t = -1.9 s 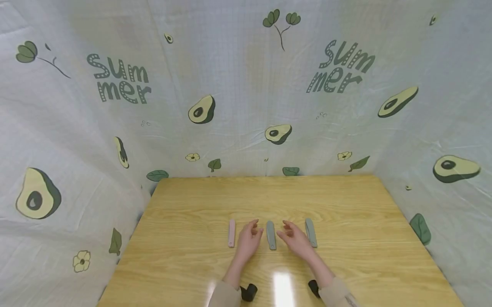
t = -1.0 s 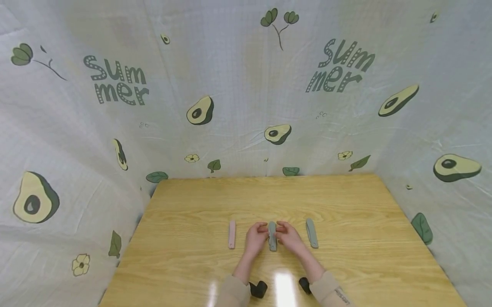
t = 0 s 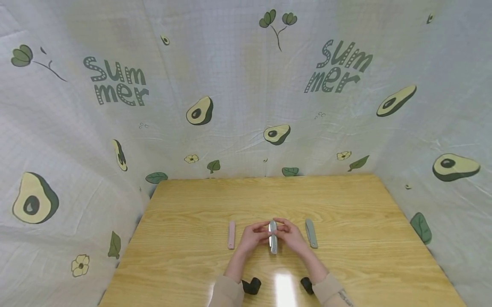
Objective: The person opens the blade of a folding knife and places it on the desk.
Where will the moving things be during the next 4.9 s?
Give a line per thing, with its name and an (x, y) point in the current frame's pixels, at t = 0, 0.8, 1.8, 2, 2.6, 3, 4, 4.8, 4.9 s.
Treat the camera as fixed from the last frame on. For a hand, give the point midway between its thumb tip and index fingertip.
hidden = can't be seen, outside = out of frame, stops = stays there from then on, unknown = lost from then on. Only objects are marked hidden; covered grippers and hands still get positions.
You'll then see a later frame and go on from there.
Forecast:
left hand: (273, 231) (273, 231) (272, 231) (271, 230) (268, 230) (267, 230) (264, 228) (260, 227) (260, 227)
right hand: (276, 229) (277, 228) (278, 227) (278, 227) (280, 227) (280, 227) (284, 227) (288, 227) (288, 227)

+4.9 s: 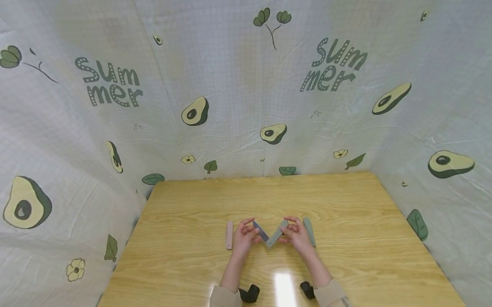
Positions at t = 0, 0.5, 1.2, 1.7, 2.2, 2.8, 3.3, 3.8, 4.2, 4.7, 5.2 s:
green folding knife: (275, 237) (275, 235) (274, 235) (275, 233) (274, 231) (274, 229) (273, 228) (273, 227) (272, 227) (272, 226) (269, 220)
left hand: (257, 227) (256, 226) (253, 226) (251, 226) (250, 226) stops

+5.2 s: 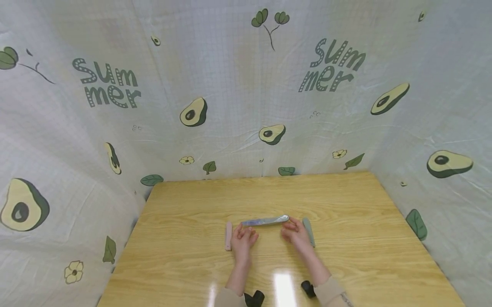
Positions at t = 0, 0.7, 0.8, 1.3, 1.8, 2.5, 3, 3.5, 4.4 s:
pink folding knife: (228, 236) (228, 236) (228, 236) (228, 236) (228, 236) (228, 236) (228, 237) (232, 238) (255, 238)
left hand: (247, 229) (250, 233) (250, 233) (241, 231) (220, 233) (217, 237) (222, 237) (227, 236) (254, 233)
right hand: (289, 226) (289, 231) (289, 231) (282, 230) (251, 237) (235, 234) (234, 232) (237, 232) (256, 228)

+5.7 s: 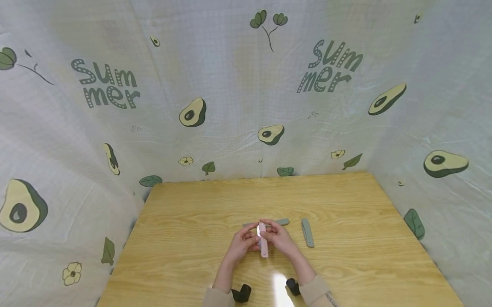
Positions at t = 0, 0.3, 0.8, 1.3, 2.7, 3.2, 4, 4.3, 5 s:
left hand: (261, 234) (260, 234) (261, 234) (260, 233) (256, 232) (254, 231) (251, 230) stops
right hand: (263, 229) (263, 229) (264, 229) (266, 228) (269, 226) (270, 226) (274, 226) (276, 227) (278, 227)

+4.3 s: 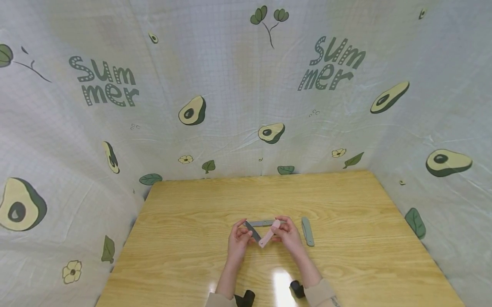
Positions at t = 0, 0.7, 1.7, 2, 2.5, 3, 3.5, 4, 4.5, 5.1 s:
left hand: (250, 229) (249, 229) (246, 228) (245, 230) (244, 231) (243, 231) (243, 232) (244, 233) (243, 234) (244, 242)
right hand: (276, 226) (278, 226) (282, 226) (284, 226) (285, 227) (287, 227) (288, 228) (289, 229) (290, 230) (289, 239)

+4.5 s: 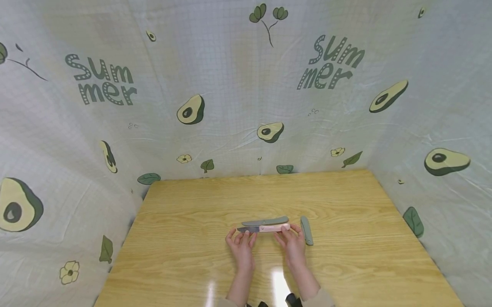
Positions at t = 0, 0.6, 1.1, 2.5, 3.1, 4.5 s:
pink folding knife: (267, 229) (266, 234) (267, 242) (266, 241) (266, 241) hidden
green folding knife: (307, 231) (307, 231) (307, 231) (307, 231) (309, 233) (275, 237)
left hand: (242, 234) (243, 241) (242, 249) (306, 223) (309, 227) (274, 230)
right hand: (289, 229) (288, 238) (292, 248) (319, 224) (318, 226) (276, 227)

